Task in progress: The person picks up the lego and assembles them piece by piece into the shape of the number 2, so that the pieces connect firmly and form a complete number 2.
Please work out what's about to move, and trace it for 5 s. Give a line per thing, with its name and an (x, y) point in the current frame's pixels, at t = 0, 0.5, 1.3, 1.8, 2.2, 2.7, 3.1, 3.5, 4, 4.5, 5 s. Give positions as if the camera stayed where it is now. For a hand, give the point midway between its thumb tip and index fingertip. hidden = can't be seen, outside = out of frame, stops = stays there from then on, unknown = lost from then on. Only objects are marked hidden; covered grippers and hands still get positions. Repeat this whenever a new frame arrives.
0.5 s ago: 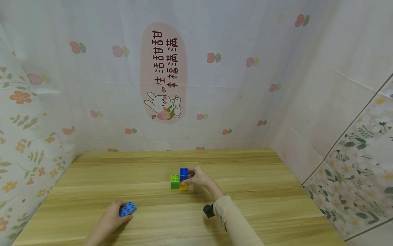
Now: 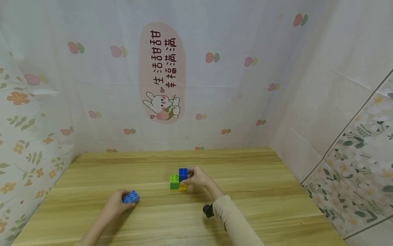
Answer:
light blue lego brick: (131, 198) (140, 182) (161, 168) (172, 164) (177, 165) (180, 168) stops
left hand: (133, 200) (142, 185) (165, 170) (177, 165) (183, 166) (185, 170) stops

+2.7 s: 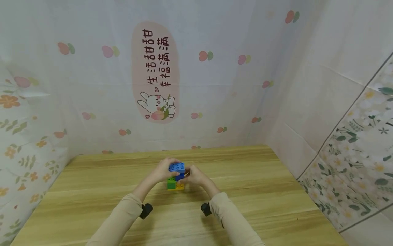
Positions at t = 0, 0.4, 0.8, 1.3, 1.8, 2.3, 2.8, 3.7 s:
left hand: (182, 169) (182, 170) (182, 170) (181, 171) (181, 171) (180, 171) (178, 172) (174, 175)

